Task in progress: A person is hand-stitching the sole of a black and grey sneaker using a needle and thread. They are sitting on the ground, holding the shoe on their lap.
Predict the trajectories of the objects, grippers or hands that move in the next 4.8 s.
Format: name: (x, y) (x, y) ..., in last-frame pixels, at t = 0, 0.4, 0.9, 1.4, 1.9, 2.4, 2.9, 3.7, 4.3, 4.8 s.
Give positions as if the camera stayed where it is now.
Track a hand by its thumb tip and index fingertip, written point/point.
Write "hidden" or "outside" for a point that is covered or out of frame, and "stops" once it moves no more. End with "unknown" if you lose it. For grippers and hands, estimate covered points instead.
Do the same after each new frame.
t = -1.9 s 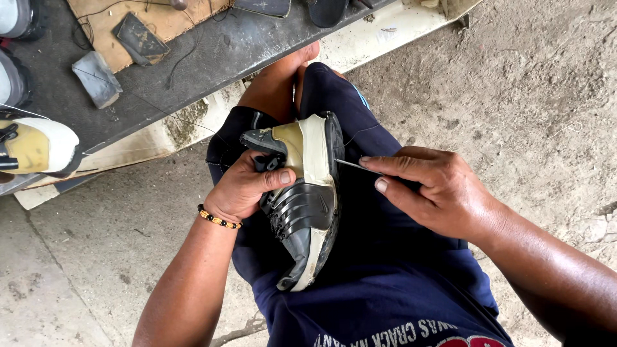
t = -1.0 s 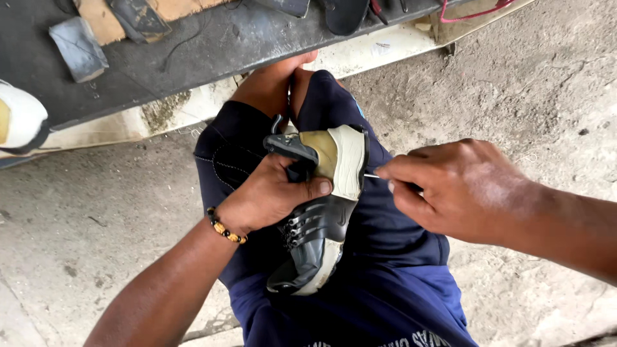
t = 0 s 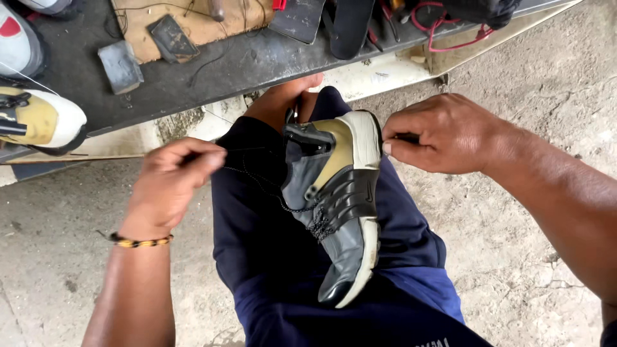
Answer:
black and grey sneaker: (337, 198) (338, 198) (333, 213) (341, 207) (340, 205) (338, 202) (326, 193) stops
stitching awl: (397, 139) (387, 144) (383, 160) (387, 158) (414, 151) (511, 133) (392, 145) (407, 142) (418, 150) (449, 157)
black stitching thread: (246, 159) (237, 165) (225, 173) (235, 174) (229, 170) (425, 129) (237, 147) (223, 166) (235, 167) (402, 131)
left hand: (231, 163)/(237, 157) (285, 162)/(303, 156) (323, 177)/(332, 172) (333, 177)/(334, 168) (304, 157)/(320, 163) (332, 186)/(327, 173) (207, 143)/(199, 153) (302, 153)/(285, 146) (305, 157)/(299, 142) (310, 176)/(315, 151)
right hand: (389, 141)/(391, 141) (387, 153)/(404, 153) (375, 169)/(392, 168) (371, 170)/(401, 161) (375, 166)/(416, 168) (482, 110)/(474, 128) (348, 159)/(378, 157) (406, 143)/(397, 134) (432, 155)/(422, 156) (469, 149)/(473, 140)

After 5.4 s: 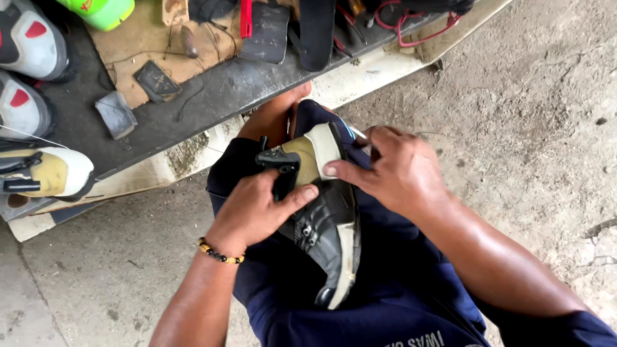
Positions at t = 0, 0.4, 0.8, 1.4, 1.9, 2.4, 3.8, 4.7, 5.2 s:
black and grey sneaker: (320, 210) (313, 203) (315, 208) (309, 211) (304, 218) (305, 218) (314, 217) (327, 209) (327, 214)
stitching awl: (364, 139) (362, 134) (353, 148) (447, 120) (355, 185) (351, 184) (359, 184) (370, 150) (360, 163)
black stitching thread: (302, 165) (264, 180) (238, 190) (401, 159) (219, 194) (219, 194) (219, 194) (238, 189) (219, 198)
left hand: (311, 182)/(286, 185) (218, 195)/(235, 196) (228, 191)/(217, 201) (299, 179)/(297, 168) (283, 188)/(285, 168) (286, 189)/(288, 171) (320, 196)/(317, 182) (211, 204)/(217, 195) (304, 176)/(306, 173)
right hand: (344, 161)/(364, 141) (329, 160)/(357, 148) (328, 161)/(354, 157) (415, 135)/(410, 130) (369, 199)/(354, 177) (364, 193)/(348, 177) (358, 186)/(354, 183) (366, 159)/(373, 158) (355, 171)/(369, 165)

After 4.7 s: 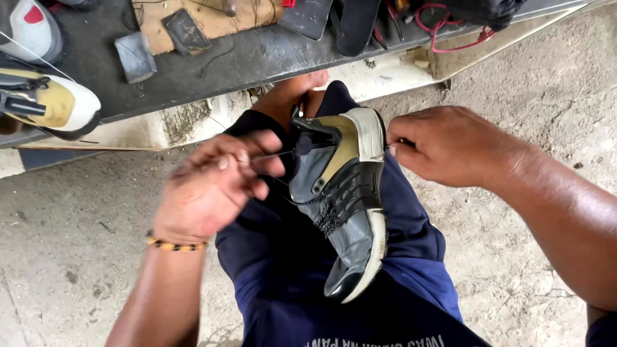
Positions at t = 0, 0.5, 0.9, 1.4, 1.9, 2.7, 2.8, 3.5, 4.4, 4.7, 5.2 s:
black and grey sneaker: (343, 195) (343, 200) (342, 201) (346, 196) (339, 193) (331, 186) (332, 187) (339, 185) (337, 187) (343, 188) (349, 180)
stitching awl: (397, 144) (389, 153) (383, 154) (393, 153) (392, 132) (390, 137) (393, 138) (397, 137) outside (426, 145) (412, 129)
black stitching thread: (270, 155) (234, 167) (235, 170) (246, 167) (250, 157) (255, 146) (227, 156) (238, 158) (505, 106) (412, 144) (330, 165)
left hand: (241, 165)/(250, 156) (324, 160)/(324, 158) (326, 167)/(327, 156) (334, 165)/(333, 165) (332, 168)/(320, 159) (242, 145)/(229, 156) (186, 143)/(167, 157) (313, 150)/(308, 152) (317, 168)/(325, 148) (328, 182)/(336, 161) (256, 139)/(261, 167)
right hand: (393, 151)/(397, 152) (384, 159)/(396, 157) (373, 161)/(394, 159) (374, 162)/(407, 164) (401, 133)/(400, 156) (344, 162)/(380, 158) (347, 161)/(382, 160) (400, 144)/(393, 137) outside (441, 150)/(440, 123) (396, 151)/(406, 131)

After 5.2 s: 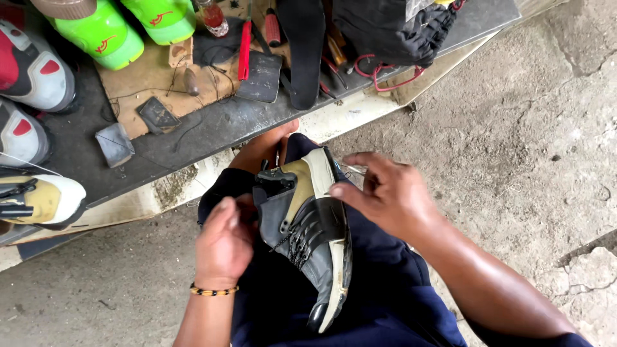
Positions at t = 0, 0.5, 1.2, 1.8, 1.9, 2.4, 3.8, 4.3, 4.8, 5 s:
black and grey sneaker: (308, 227) (306, 226) (307, 229) (285, 245) (291, 254) (290, 252) (294, 243) (293, 246) (302, 232) (303, 229)
stitching awl: (355, 171) (348, 169) (351, 177) (404, 146) (398, 167) (334, 213) (330, 208) (337, 202) (347, 182) (349, 183)
black stitching thread: (300, 210) (261, 228) (231, 229) (371, 174) (345, 182) (210, 225) (210, 225) (210, 225) (218, 221) (221, 219)
left hand: (225, 200)/(234, 225) (259, 220)/(253, 225) (207, 217)/(189, 203) (281, 220)/(282, 203) (279, 227)/(280, 211) (274, 229)/(279, 206) (292, 225)/(294, 193) (296, 220)/(292, 209) (250, 208)/(249, 191) (239, 222)/(240, 212)
right hand: (343, 193)/(352, 172) (321, 190)/(349, 181) (323, 192)/(344, 179) (386, 167)/(380, 164) (392, 181)/(381, 171) (346, 228)/(328, 204) (343, 207)/(330, 201) (329, 198)/(337, 205) (338, 182)/(339, 186) (341, 182)/(345, 186)

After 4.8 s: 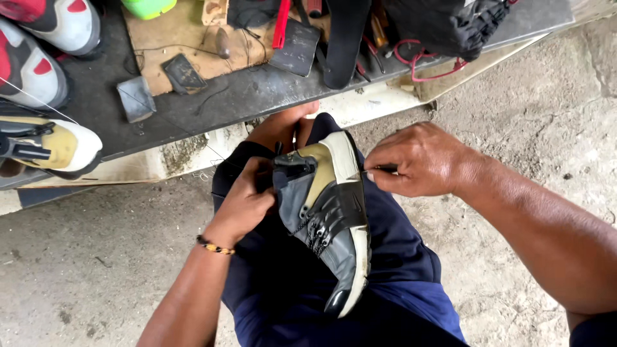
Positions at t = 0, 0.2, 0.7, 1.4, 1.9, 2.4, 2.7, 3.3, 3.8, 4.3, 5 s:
black and grey sneaker: (326, 214) (329, 211) (329, 213) (330, 226) (332, 221) (331, 220) (329, 223) (319, 215) stops
stitching awl: (381, 169) (384, 170) (370, 173) (362, 183) (371, 178) (386, 170) (366, 180) (369, 174) (367, 173) (375, 173) (518, 218)
black stitching thread: (241, 191) (245, 190) (253, 187) (231, 201) (236, 200) (233, 201) (235, 201) (226, 187) (222, 179) (359, 173) (448, 142)
left hand: (274, 184)/(273, 167) (261, 196)/(262, 186) (231, 193)/(236, 187) (318, 150)/(322, 139) (323, 190)/(319, 197) (304, 192)/(306, 196) (307, 191)/(308, 187) (277, 190)/(275, 197) (169, 165)/(159, 169) (279, 186)/(267, 171) (280, 186)/(284, 185)
right hand: (373, 167)/(371, 172) (376, 168)/(378, 173) (374, 171)/(384, 177) (361, 190)/(372, 190) (353, 185)/(386, 188) (354, 188)/(397, 188) (358, 176)/(362, 195) (325, 208)/(363, 192) (336, 205)/(360, 190) (380, 175)/(370, 169) (574, 186)/(560, 198)

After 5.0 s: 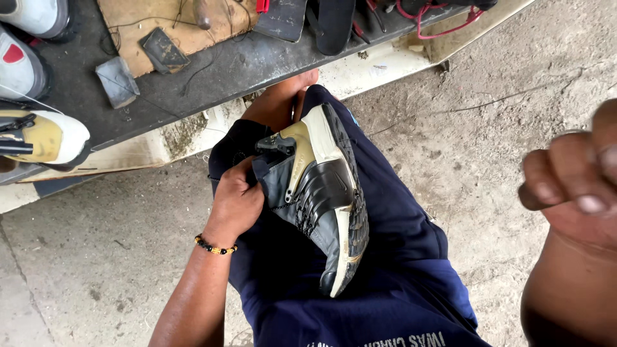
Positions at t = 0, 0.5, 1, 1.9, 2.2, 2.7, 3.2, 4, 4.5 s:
stitching awl: (535, 196) (414, 163) (366, 137) (434, 119) (367, 171) (364, 168) (368, 163) (371, 150) (372, 151)
black stitching thread: (453, 110) (383, 131) (239, 166) (402, 129) (225, 181) (225, 181) (225, 181) (262, 188) (262, 193)
left hand: (274, 167)/(279, 165) (269, 163)/(277, 168) (239, 171)/(228, 190) (299, 181)/(300, 162) (299, 182)/(300, 160) (298, 181)/(298, 157) (309, 184)/(310, 151) (250, 168)/(254, 159) (272, 159)/(279, 149)
right hand: (608, 156)/(589, 170) (410, 150)/(400, 178) (328, 159)/(368, 147) (428, 138)/(410, 131) (380, 183)/(363, 160) (377, 175)/(358, 159) (380, 165)/(363, 157) (373, 158)/(376, 160) (363, 156)/(369, 165)

